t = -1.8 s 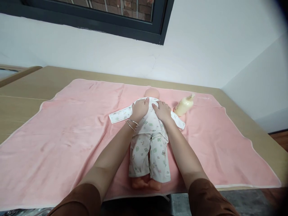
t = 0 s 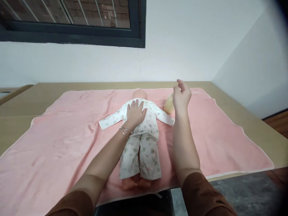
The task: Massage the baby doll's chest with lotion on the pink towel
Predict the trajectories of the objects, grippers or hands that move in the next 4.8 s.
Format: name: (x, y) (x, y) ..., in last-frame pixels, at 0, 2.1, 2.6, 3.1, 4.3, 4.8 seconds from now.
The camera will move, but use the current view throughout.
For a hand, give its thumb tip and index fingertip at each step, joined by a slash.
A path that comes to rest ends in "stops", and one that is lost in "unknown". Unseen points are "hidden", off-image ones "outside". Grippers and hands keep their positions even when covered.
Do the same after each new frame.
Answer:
baby doll in white patterned pajamas: (141, 130) (78, 133) (78, 133) (78, 133) (139, 131) (139, 131)
right hand: (177, 87)/(177, 79) (94, 144)/(97, 90) (95, 166)/(87, 113) (136, 113)/(143, 77) (129, 111)/(128, 109) (132, 112)/(131, 108)

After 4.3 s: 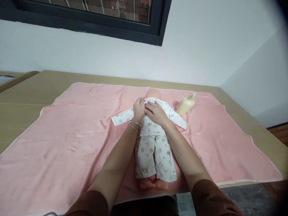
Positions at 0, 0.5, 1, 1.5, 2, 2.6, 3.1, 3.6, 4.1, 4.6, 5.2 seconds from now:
left hand: (141, 99)/(145, 100) (141, 97)/(146, 100) (141, 98)/(146, 101) (146, 98)/(149, 102) (151, 102)/(151, 102) (152, 106)/(148, 100) (153, 108)/(150, 104) (156, 112)/(153, 104) (154, 119)/(156, 110) (156, 111)/(150, 101) (156, 111)/(151, 101)
right hand: (145, 110)/(142, 108) (147, 111)/(144, 106) (146, 112)/(143, 106) (146, 113)/(145, 105) (155, 105)/(155, 103) (156, 105)/(156, 101) (156, 106)/(155, 105) (157, 107)/(156, 109) (159, 111)/(154, 109) (156, 105)/(156, 102) (156, 105)/(155, 102)

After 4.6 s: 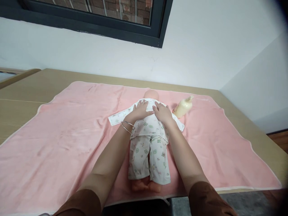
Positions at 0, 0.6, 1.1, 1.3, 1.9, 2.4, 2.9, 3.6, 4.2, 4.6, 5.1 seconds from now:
left hand: (154, 112)/(148, 102) (154, 112)/(149, 102) (152, 111)/(150, 107) (151, 108)/(150, 105) (152, 108)/(148, 103) (153, 114)/(152, 114) (153, 111)/(147, 102) (153, 111)/(147, 101) (152, 111)/(147, 101) (150, 115)/(149, 114) (145, 111)/(150, 111)
right hand: (154, 106)/(154, 104) (154, 106)/(154, 103) (154, 110)/(152, 108) (154, 106)/(153, 104) (153, 106)/(155, 103) (153, 108)/(153, 115) (153, 106)/(154, 104) (152, 106)/(155, 102) (153, 105)/(154, 102) (153, 110)/(152, 113) (154, 111)/(151, 110)

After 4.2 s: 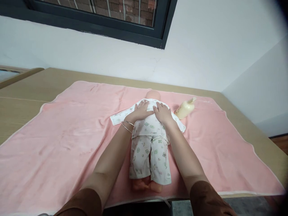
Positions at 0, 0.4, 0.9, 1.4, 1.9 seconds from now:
left hand: (154, 112)/(149, 102) (152, 116)/(151, 115) (147, 112)/(152, 112) (149, 110)/(151, 110) (151, 106)/(150, 108)
right hand: (155, 106)/(156, 103) (156, 110)/(154, 114) (156, 112)/(153, 111) (156, 109)/(155, 106) (155, 107)/(156, 107)

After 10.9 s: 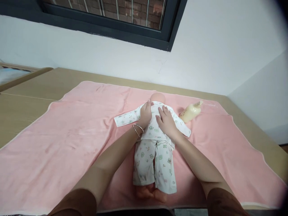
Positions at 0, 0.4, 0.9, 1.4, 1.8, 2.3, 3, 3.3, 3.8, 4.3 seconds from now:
left hand: (148, 98)/(154, 104) (146, 98)/(153, 104) (147, 100)/(153, 105) (152, 108)/(154, 105) (156, 110)/(155, 105) (155, 111)/(156, 112) (156, 110)/(153, 105) (157, 115)/(157, 116) (158, 111)/(154, 104) (158, 111)/(155, 105)
right hand: (156, 116)/(156, 108) (157, 113)/(156, 106) (154, 118)/(150, 112) (157, 117)/(162, 109) (160, 112)/(163, 106) (160, 115)/(160, 111) (162, 111)/(161, 107) (162, 116)/(159, 116) (160, 113)/(162, 106) (161, 112)/(162, 106)

